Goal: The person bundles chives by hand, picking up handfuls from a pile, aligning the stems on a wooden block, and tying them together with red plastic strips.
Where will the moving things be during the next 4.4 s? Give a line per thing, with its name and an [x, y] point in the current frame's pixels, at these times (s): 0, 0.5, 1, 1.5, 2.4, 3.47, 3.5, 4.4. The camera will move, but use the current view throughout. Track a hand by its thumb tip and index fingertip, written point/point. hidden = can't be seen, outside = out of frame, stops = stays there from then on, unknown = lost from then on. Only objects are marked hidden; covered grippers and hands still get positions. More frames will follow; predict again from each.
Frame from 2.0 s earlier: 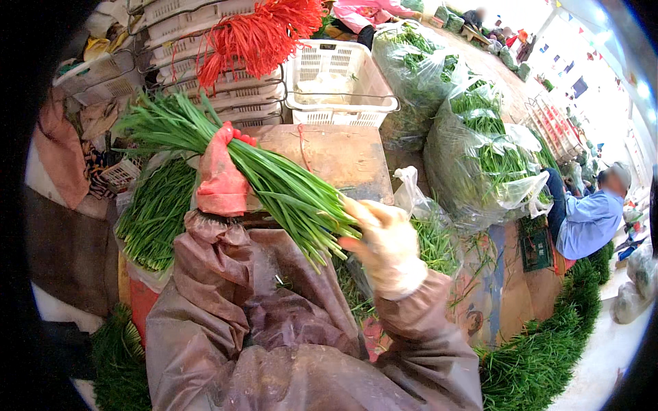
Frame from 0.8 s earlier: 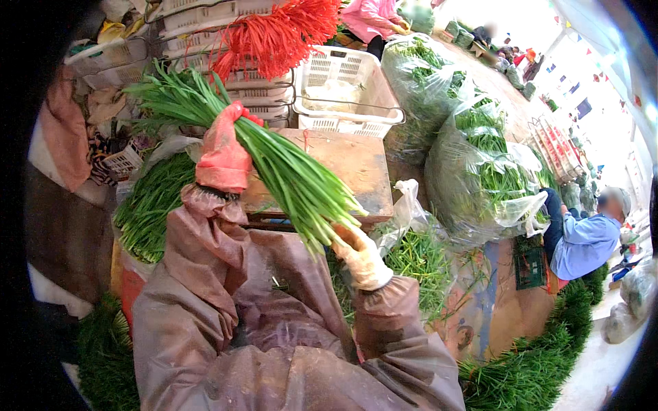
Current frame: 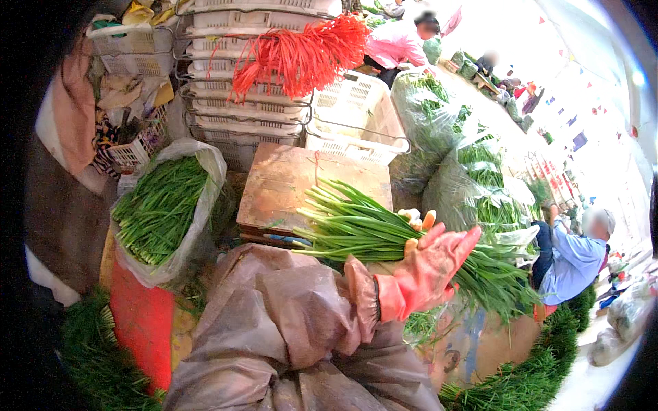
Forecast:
bunch of green chives: [411, 241] [413, 251] [416, 256] [429, 267] [390, 234] [361, 195] [355, 197] [330, 178]
left hand: [455, 287]/[478, 235] [326, 248]/[326, 233] [338, 242]/[335, 228] [237, 216]/[251, 211] [314, 251]/[319, 246] [188, 326]/[186, 335] [190, 329]/[187, 335] [160, 283]/[161, 282]
right hand: [431, 245]/[431, 216] [430, 254]/[437, 229] [433, 260]/[444, 238] [453, 270]/[457, 253] [402, 229]/[409, 211] [362, 181]/[361, 178] [359, 181]/[357, 180] [305, 189]/[307, 187]

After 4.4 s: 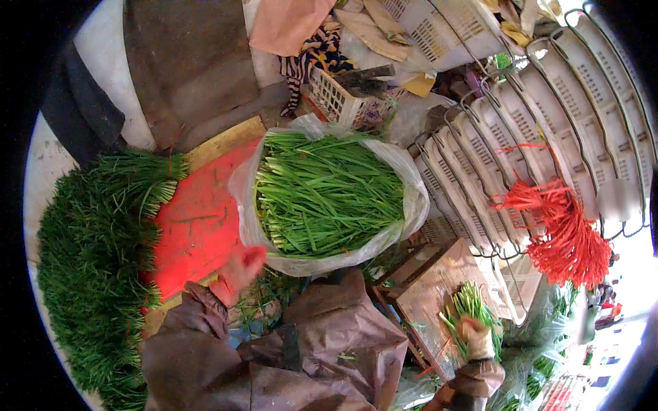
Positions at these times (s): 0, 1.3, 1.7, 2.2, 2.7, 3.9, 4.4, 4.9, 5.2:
bunch of green chives: hidden hidden hidden hidden hidden hidden [329, 229] [362, 204] [458, 198]
left hand: [259, 261]/[260, 257] [262, 229]/[252, 210] [275, 264]/[256, 246] [291, 170]/[290, 147] [324, 211]/[321, 193] [299, 228]/[300, 227] [304, 243]/[307, 240] [353, 248]/[346, 202] [311, 232]/[309, 209]
right hand: [461, 323]/[460, 317] [315, 210]/[302, 176] [316, 235]/[307, 215] [322, 166]/[317, 143] [326, 175]/[327, 139] [346, 230]/[331, 194] [303, 264]/[289, 201] [344, 217]/[359, 181] [520, 214]/[539, 192]

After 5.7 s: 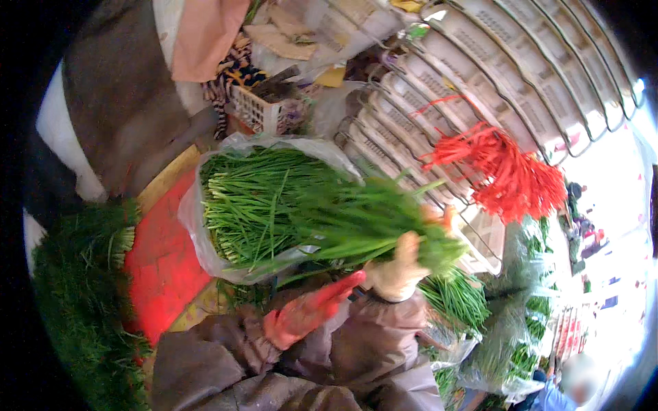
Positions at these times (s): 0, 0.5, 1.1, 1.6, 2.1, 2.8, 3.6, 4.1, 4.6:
bunch of green chives: [370, 224] [375, 264] [348, 260] [350, 270] [355, 275] [424, 277] [473, 284] [488, 338] [468, 333]
left hand: [334, 284]/[344, 263] [376, 311]/[389, 295] [360, 299]/[367, 287] [348, 299]/[359, 286] [367, 294]/[380, 298] [425, 267]/[435, 254] [474, 283]/[479, 274] [507, 324]/[511, 307] [482, 310]/[488, 300]
right hand: [400, 236]/[442, 211] [429, 320]/[431, 299] [371, 315]/[382, 283] [365, 313]/[361, 300] [416, 283]/[400, 289] [415, 297]/[433, 270] [463, 285]/[468, 259] outside/[451, 369] [457, 398]/[454, 397]

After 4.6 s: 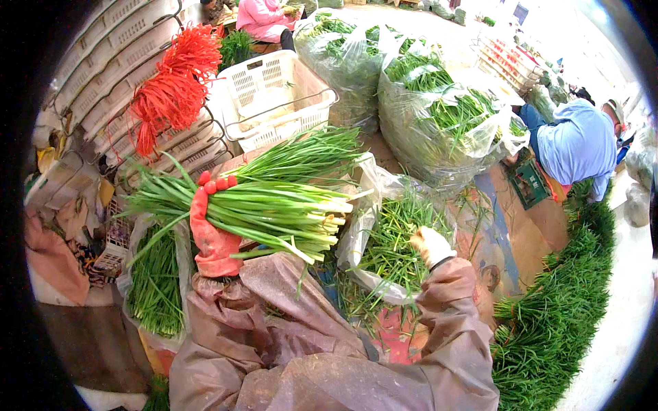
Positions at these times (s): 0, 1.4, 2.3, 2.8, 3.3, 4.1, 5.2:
bunch of green chives: [242, 209] [232, 219] [227, 230] [229, 229] [228, 232] [235, 237] [233, 232]
left hand: [204, 191]/[212, 174] [196, 209]/[199, 197] [219, 214]/[221, 209] [206, 216]/[212, 219] [204, 220]/[208, 215] [220, 221]/[224, 215] [199, 222]/[205, 209]
right hand: [407, 235]/[406, 235] [337, 265]/[319, 251] [292, 255]/[292, 229] [363, 246]/[363, 221] [376, 233]/[371, 238] [313, 262]/[313, 237] [332, 269]/[335, 258]

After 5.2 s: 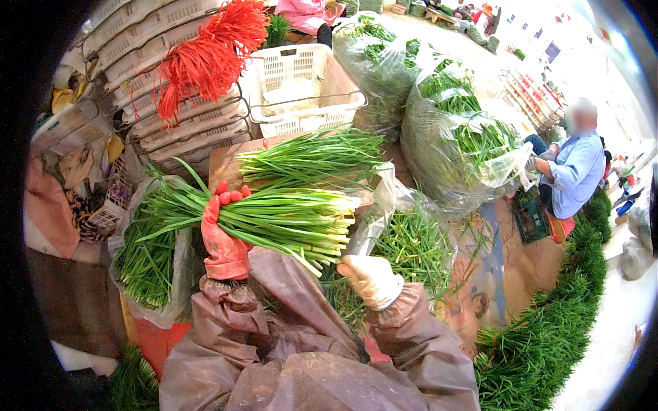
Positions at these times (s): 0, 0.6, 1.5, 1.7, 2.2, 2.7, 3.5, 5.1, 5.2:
bunch of green chives: [249, 214] [258, 214] [249, 210] [248, 210] [247, 219] [238, 219] [246, 220] [225, 225] [223, 227]
left hand: [215, 196]/[224, 184] [227, 198]/[234, 181] [228, 203]/[230, 177] [239, 206]/[241, 176] [226, 211]/[232, 177] [219, 205]/[222, 182] [216, 207]/[220, 182] [196, 202]/[208, 183] [196, 202]/[207, 183]
right hand: [342, 268]/[346, 258] [339, 247]/[346, 231] [388, 261]/[387, 249] [347, 245]/[345, 233] [319, 280]/[320, 246] [334, 263]/[336, 255] [348, 249]/[351, 225] [330, 245]/[325, 219] [328, 246]/[323, 219]

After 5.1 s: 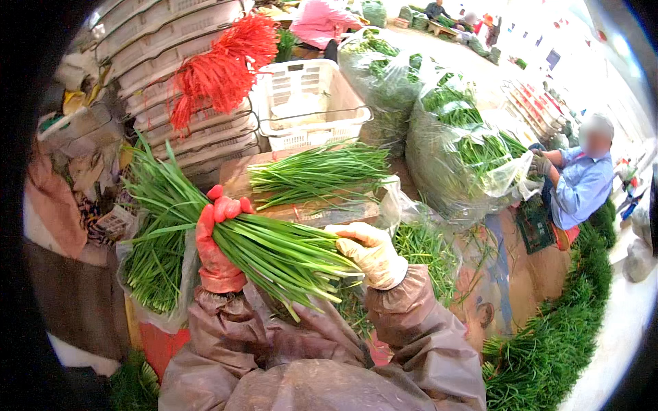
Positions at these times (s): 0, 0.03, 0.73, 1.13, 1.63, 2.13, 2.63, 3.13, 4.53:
bunch of green chives: [236, 231] [234, 233] [241, 181] [374, 209] [382, 230] [429, 233] [432, 232] [428, 223] [279, 279]
left hand: [209, 208]/[221, 191] [209, 208]/[221, 191] [271, 178]/[258, 160] [334, 232]/[336, 163] [266, 263]/[270, 255] [300, 294]/[301, 280] [341, 280]/[342, 272] [347, 309]/[351, 252] [254, 260]/[302, 250]
right hand: [336, 252]/[331, 227] [334, 253]/[329, 228] [341, 275]/[361, 190] [329, 236]/[336, 185] [381, 242]/[384, 194] [438, 237]/[443, 198] [424, 245]/[429, 200] [420, 225]/[447, 190] [277, 249]/[281, 238]

